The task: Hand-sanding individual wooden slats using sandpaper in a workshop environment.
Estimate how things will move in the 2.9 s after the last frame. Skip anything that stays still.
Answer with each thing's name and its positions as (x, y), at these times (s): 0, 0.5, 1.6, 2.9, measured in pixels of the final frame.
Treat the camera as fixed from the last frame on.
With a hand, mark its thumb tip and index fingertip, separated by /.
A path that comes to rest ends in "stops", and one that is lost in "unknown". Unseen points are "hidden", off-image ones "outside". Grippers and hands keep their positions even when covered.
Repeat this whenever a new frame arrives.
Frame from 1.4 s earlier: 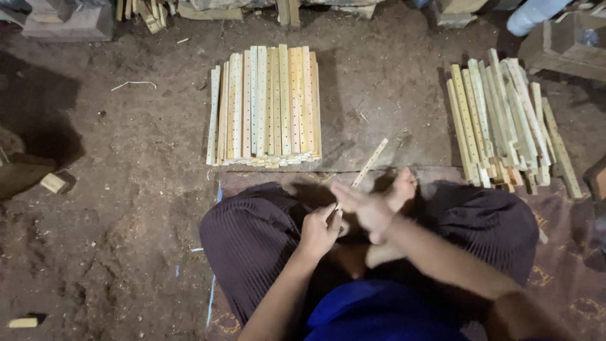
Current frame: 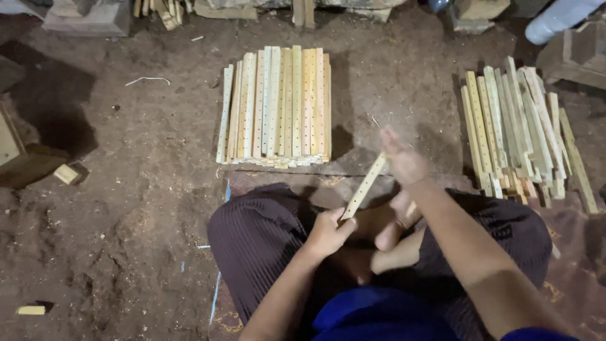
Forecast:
pale wooden slat with drilled holes: (365, 187) (323, 115) (297, 95) hidden
left hand: (353, 221)/(352, 223) (326, 162)/(321, 160) (263, 153)/(248, 159) (381, 211)/(366, 184)
right hand: (387, 154)/(380, 136) (367, 152)/(368, 127) (291, 104)/(298, 89) (400, 203)/(408, 176)

